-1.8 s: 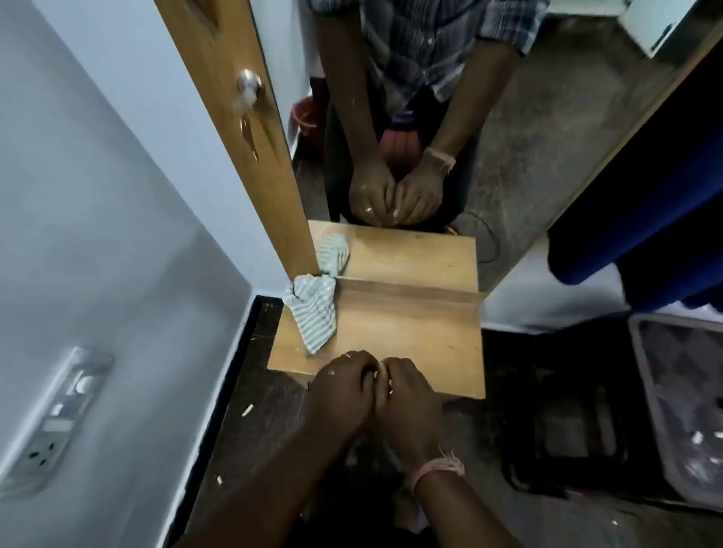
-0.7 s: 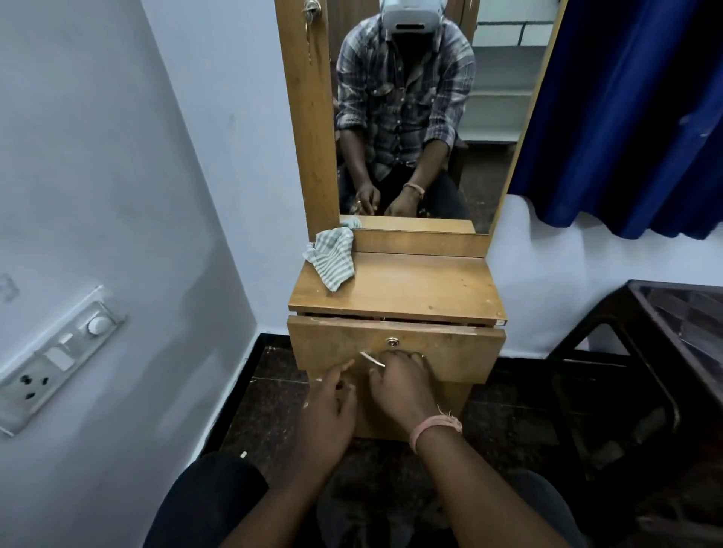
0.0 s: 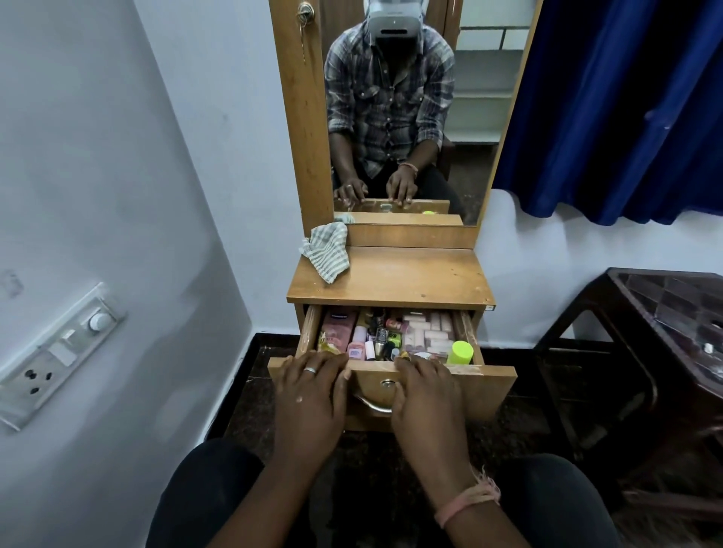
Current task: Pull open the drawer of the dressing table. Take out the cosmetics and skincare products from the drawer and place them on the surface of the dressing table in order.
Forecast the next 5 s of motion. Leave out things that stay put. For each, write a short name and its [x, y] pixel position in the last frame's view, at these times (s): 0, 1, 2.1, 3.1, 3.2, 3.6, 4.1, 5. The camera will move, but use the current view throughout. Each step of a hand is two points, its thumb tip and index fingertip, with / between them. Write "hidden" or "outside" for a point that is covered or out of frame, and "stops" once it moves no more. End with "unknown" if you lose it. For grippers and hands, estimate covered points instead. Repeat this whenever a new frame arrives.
wooden drawer with metal handle: [390, 359] [389, 387] [370, 345] stops
small blue spray bottle: hidden hidden [385, 247] [373, 233] stops
left hand: [341, 373]/[343, 358] [329, 411]/[332, 409] [313, 270]/[301, 270] [331, 243]/[318, 240] [335, 245]/[321, 244] [346, 250]/[328, 243] stops
right hand: [398, 390]/[396, 361] [398, 396]/[408, 392] [386, 238]/[387, 237] [371, 340]/[384, 346] [367, 343]/[381, 353] [378, 332]/[390, 343] [375, 250]/[374, 246] [371, 332]/[378, 332]

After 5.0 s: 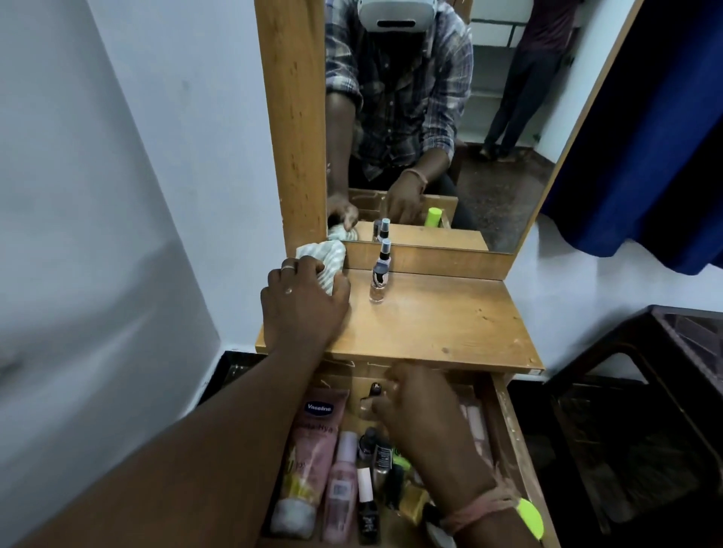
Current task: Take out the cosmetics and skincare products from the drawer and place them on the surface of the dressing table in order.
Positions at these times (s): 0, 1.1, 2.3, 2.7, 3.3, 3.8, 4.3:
dark nail polish with blue-white label: [367, 444] [367, 444] [377, 316] [373, 319] stops
small dark bottle with gold cap: [382, 464] [382, 464] [382, 464] [382, 464] [405, 371] [424, 291] [401, 263]
right hand: [373, 402]/[382, 402] [394, 312]/[397, 302] [374, 302]/[375, 293] [368, 313]/[378, 313] [361, 429]/[359, 431] [413, 288]/[417, 284] [402, 269]/[407, 246]

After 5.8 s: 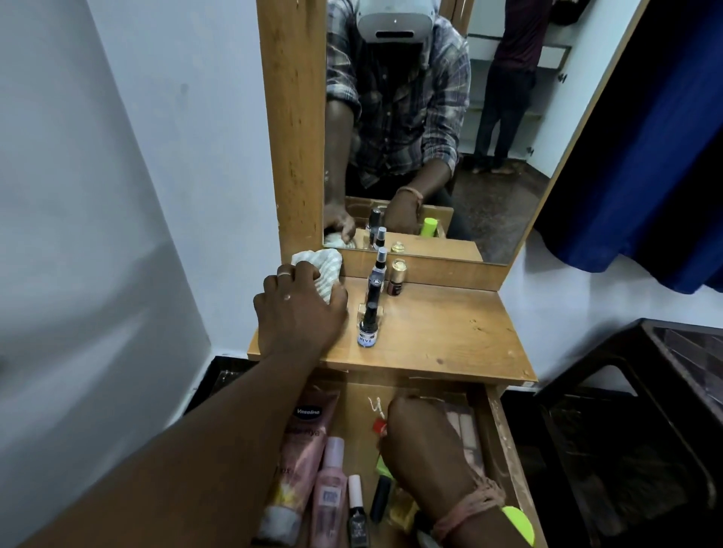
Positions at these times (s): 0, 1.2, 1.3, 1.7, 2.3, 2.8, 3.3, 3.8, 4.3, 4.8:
pink and red lip balm tube: [384, 429] [400, 282] stops
lime green nail polish with black cap: [384, 478] [384, 478] [384, 478] [384, 478] [381, 471] [425, 305] [400, 300] stops
pink bottle with white cap: [329, 495] [329, 495] [329, 495] [329, 495] [329, 495] [329, 495] [329, 495] [329, 495] [332, 491] [437, 314]
right hand: [387, 428]/[384, 422] [389, 298]/[393, 289] [388, 297]/[393, 289] [402, 329]/[411, 322] [395, 461]/[377, 447] [407, 317]/[425, 304] [392, 308]/[397, 292] [353, 421]/[366, 433] [314, 465]/[342, 457] [434, 313]/[436, 297]

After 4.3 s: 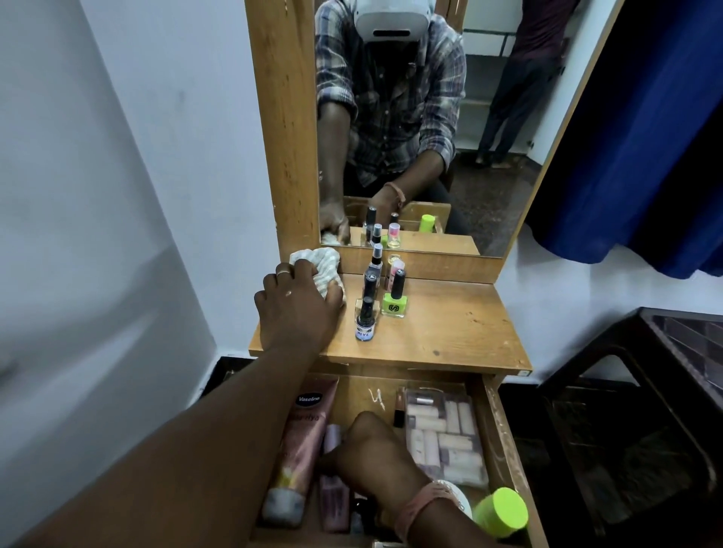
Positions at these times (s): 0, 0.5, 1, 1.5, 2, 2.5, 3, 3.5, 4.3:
pink bottle with white cap: [333, 480] [430, 307] [421, 263] stops
pink Vaseline lotion tube: [298, 450] [298, 450] [298, 450] [298, 450] [311, 452] [346, 429] [327, 455] stops
clear plastic box of pale pink pieces: [443, 437] [443, 437] [443, 437] [443, 437] [443, 437] [443, 437] [443, 437] [436, 440] [437, 417]
right hand: [316, 456]/[342, 448] [427, 305]/[428, 290] [425, 266]/[419, 242] [425, 282]/[426, 264] [310, 431]/[323, 422] [328, 429]/[326, 428] [316, 454]/[325, 465] [432, 435]/[418, 400] [433, 412]/[434, 383]

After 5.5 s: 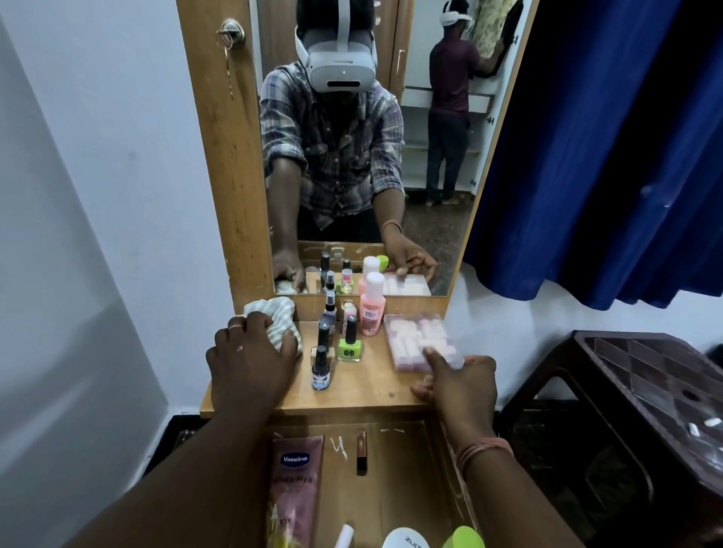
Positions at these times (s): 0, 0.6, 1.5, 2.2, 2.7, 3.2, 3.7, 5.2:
black nail polish with white cap: [345, 537] [345, 537] outside [350, 358] stops
slim brown lip gloss with black cap: [361, 452] [361, 452] [361, 452] [361, 452] [361, 452] [360, 446] [370, 403] [373, 332]
right hand: [428, 347]/[450, 356] [328, 457]/[349, 461] [321, 518]/[327, 511] [344, 349]/[352, 340] [355, 380]/[367, 398] [358, 445]/[356, 444] [369, 420]/[363, 406] [374, 330]/[383, 323]

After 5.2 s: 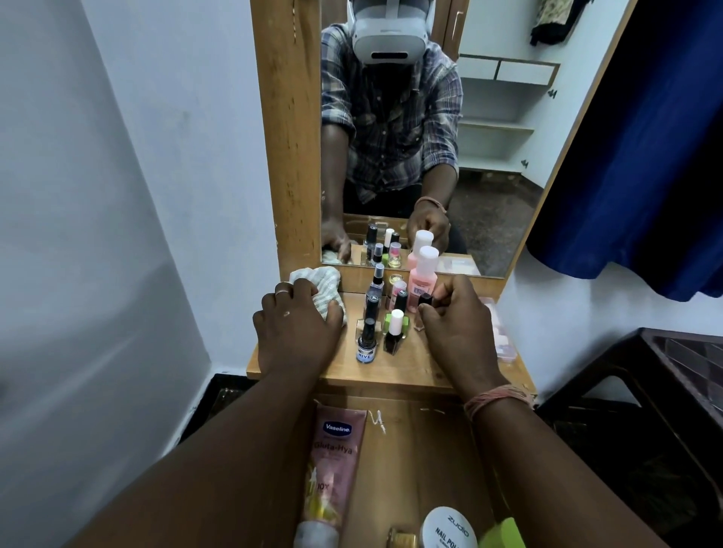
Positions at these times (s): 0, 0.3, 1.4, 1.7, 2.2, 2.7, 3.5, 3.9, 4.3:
round white nail polish wipes jar: [448, 530] [448, 530] [439, 538] [451, 438] [482, 335] stops
lime green roll-on bottle: [503, 536] [503, 536] [503, 536] [503, 536] [503, 536] outside [431, 330] stops
right hand: [425, 307]/[436, 300] [424, 314]/[437, 304] [449, 534]/[439, 505] [444, 436]/[459, 426] [488, 311]/[503, 336] outside/[489, 521] [427, 325]/[435, 302] [421, 448]/[428, 450] unknown

